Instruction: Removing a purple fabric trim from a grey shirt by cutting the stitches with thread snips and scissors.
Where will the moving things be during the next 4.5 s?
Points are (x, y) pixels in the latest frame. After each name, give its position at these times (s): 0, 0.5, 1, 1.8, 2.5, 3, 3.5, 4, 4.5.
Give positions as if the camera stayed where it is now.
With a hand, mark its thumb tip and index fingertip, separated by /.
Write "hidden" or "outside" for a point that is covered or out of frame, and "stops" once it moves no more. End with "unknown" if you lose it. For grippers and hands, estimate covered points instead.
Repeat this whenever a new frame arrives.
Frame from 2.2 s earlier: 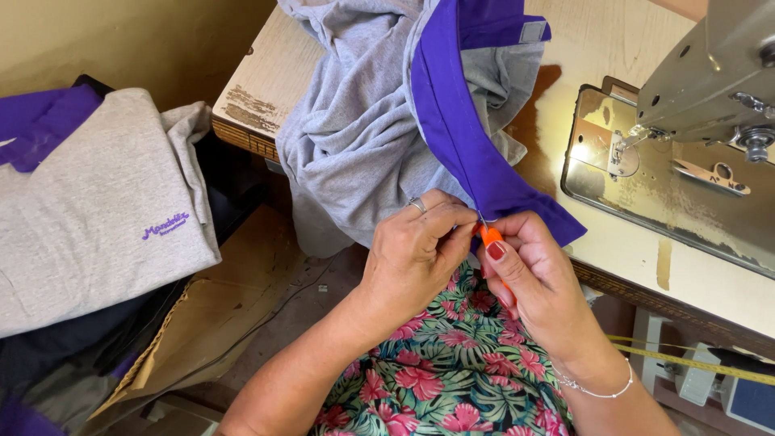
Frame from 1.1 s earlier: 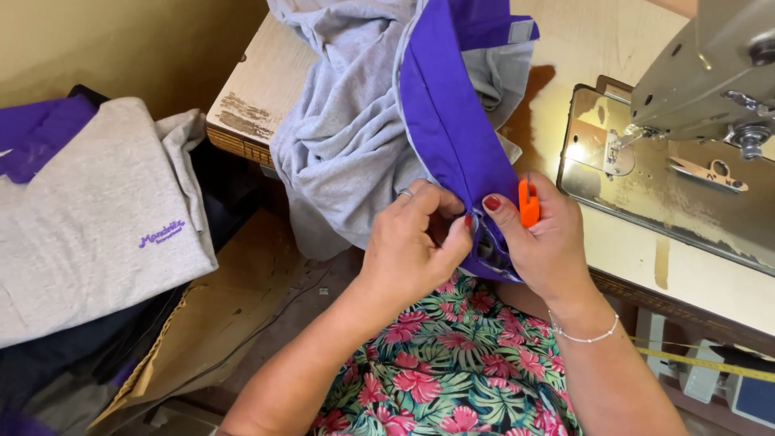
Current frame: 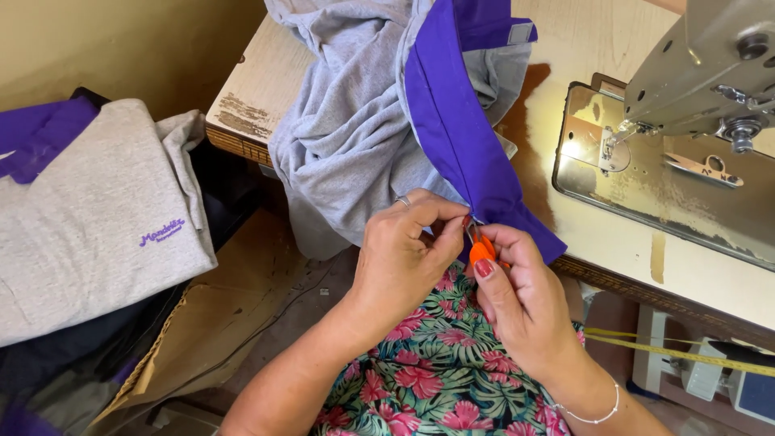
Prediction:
orange thread snips: (482, 252) (485, 251) (488, 247) (542, 206) (566, 227) (497, 254) (493, 252) (495, 246) (493, 253)
left hand: (459, 219)/(465, 215) (463, 227)/(469, 223) (466, 228)/(470, 231) (467, 220)/(477, 225) (470, 218)/(473, 231) (467, 219)/(475, 220) (469, 222)/(479, 222) stops
right hand: (482, 265)/(476, 238) (486, 259)/(478, 238) (489, 246)/(481, 249) (498, 207)/(514, 214) (563, 237)/(571, 191) (492, 269)/(489, 240) (490, 265)/(489, 241) (493, 255)/(488, 248) (497, 261)/(482, 244)

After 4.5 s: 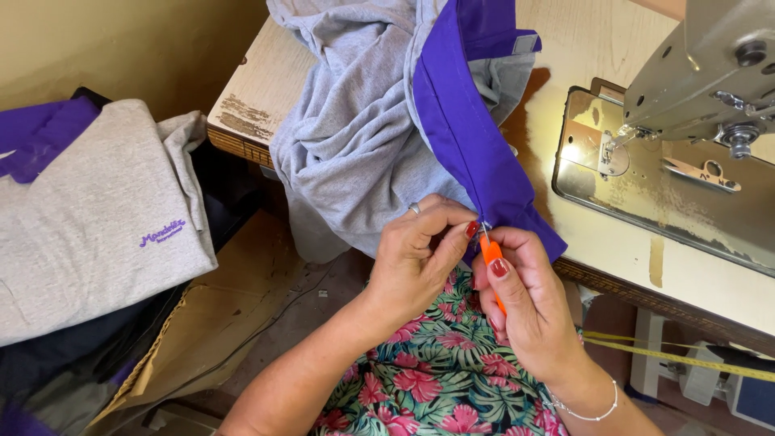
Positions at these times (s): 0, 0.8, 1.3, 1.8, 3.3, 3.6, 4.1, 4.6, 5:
grey shirt with purple collar: (400, 124) (398, 125) (394, 123) (395, 124) (416, 120) (407, 117) (407, 126) stops
orange thread snips: (492, 256) (491, 255) (495, 267) (523, 216) (559, 252) (519, 264) (494, 284) (518, 219) (511, 224)
left hand: (469, 226)/(478, 230) (470, 227)/(478, 228) (449, 207)/(457, 208) (461, 212)/(466, 212) (476, 128)/(479, 121) (469, 95)/(468, 91) (483, 183)/(471, 167) (467, 220)/(469, 199) (465, 221)/(466, 205)
right hand: (496, 263)/(481, 246) (494, 257)/(480, 250) (498, 269)/(478, 256) (483, 215)/(499, 217) (504, 246)/(529, 214) (478, 267)/(491, 267) (456, 297)/(473, 285) (500, 218)/(502, 193) (501, 223)/(497, 202)

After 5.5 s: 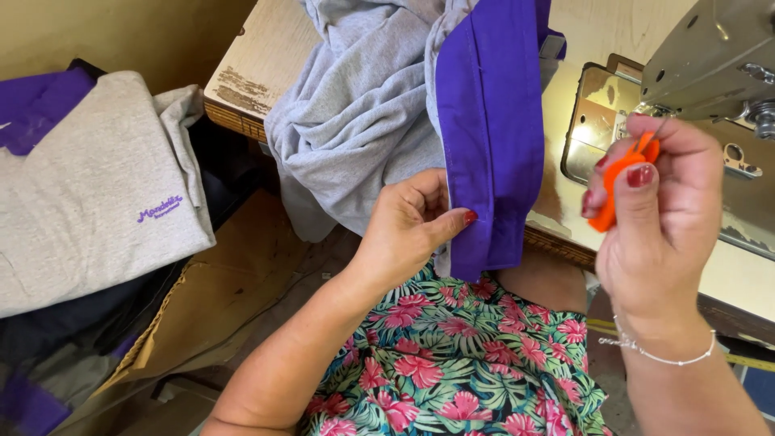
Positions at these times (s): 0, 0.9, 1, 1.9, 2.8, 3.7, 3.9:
orange thread snips: (627, 170) (518, 248) (511, 247) (563, 142) (544, 185) (491, 197) (493, 198)
left hand: (475, 211)/(476, 199) (476, 219)/(477, 207) (475, 217)/(474, 207) (469, 200)/(469, 172) (435, 189)/(438, 210) (432, 179)/(447, 180) (433, 180)/(449, 182)
right hand: (639, 168)/(638, 132) (483, 219)/(514, 214) (480, 216)/(513, 211) (520, 130)/(532, 125) (494, 182)/(495, 158) (477, 204)/(486, 180) (482, 201)/(492, 180)

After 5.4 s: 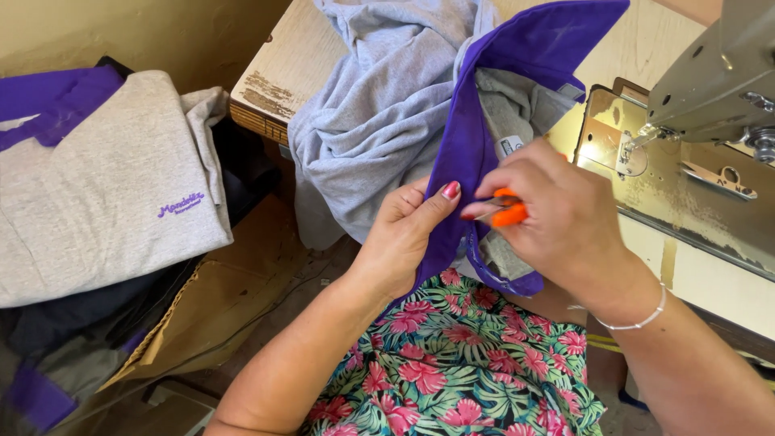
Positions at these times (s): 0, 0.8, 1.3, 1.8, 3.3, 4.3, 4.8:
grey shirt with purple collar: (430, 119) (431, 119) (433, 120) (434, 115) (432, 118) (456, 125) (456, 132)
orange thread snips: (509, 210) (515, 219) (560, 198) (505, 221) (502, 235) (575, 190) (619, 209)
left hand: (459, 190)/(466, 202) (453, 192)/(456, 213) (452, 193)/(465, 201) (460, 201)/(477, 203) (449, 194)/(453, 178) (503, 226)/(486, 188) (480, 209)/(480, 226)
right hand: (459, 208)/(487, 188) (471, 204)/(498, 203) (505, 178)/(528, 183) (467, 189)/(503, 193) (458, 218)/(462, 216) (519, 198)/(529, 197) (600, 211)/(638, 169)

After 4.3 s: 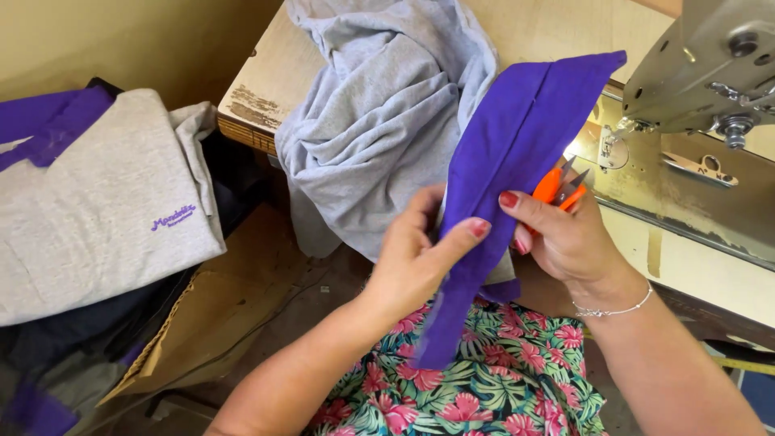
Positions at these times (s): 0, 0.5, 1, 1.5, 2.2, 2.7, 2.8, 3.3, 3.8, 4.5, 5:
grey shirt with purple collar: (436, 133) (435, 140) (439, 150) (438, 149) (436, 147) (435, 145) (436, 146) (401, 98) (398, 105) (400, 101) (410, 104)
orange thread snips: (555, 190) (594, 207) (522, 243) (530, 237) (532, 237) (528, 238) (532, 232) (538, 111) (516, 148) (577, 81) (529, 160)
left hand: (484, 228)/(468, 193) (462, 213)/(464, 229) (464, 216)/(467, 212) (466, 221)/(465, 219) (466, 235)/(458, 226) (465, 227)/(452, 223) (477, 237)/(451, 217) (465, 102)/(449, 73) (468, 140)/(459, 108) (471, 139)/(456, 119) (477, 123)/(481, 138)
right hand: (503, 201)/(511, 199) (575, 210)/(609, 169) (510, 243)/(507, 211) (513, 239)/(518, 211) (495, 198)/(524, 212) (477, 223)/(508, 224) (488, 203)/(518, 215) (492, 103)/(510, 82) (472, 129)/(489, 132) (544, 53)/(569, 62) (513, 164)/(533, 137)

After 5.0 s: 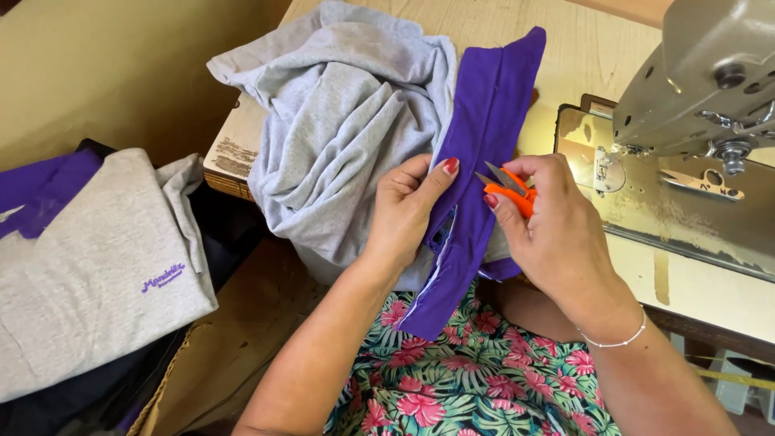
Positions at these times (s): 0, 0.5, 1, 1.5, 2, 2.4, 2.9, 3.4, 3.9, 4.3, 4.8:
orange thread snips: (513, 194) (517, 194) (495, 215) (503, 206) (502, 205) (501, 200) (537, 199) (542, 177) (544, 197) (519, 205) (490, 215)
left hand: (455, 163)/(461, 177) (449, 163)/(456, 183) (448, 166)/(452, 187) (457, 183)/(462, 167) (445, 166)/(452, 181) (469, 195)/(465, 185) (452, 170)/(458, 190) (445, 158)/(448, 194) (476, 213)/(453, 188) (447, 207)/(449, 203) (432, 226)/(429, 236)
right hand: (497, 199)/(516, 170) (498, 197)/(523, 174) (479, 223)/(500, 195) (489, 214)/(508, 186) (489, 212)/(506, 184) (487, 207)/(505, 180) (486, 200)/(528, 162) (499, 180)/(525, 190) (509, 194)/(519, 195) (477, 202)/(511, 211) (464, 206)/(489, 209)

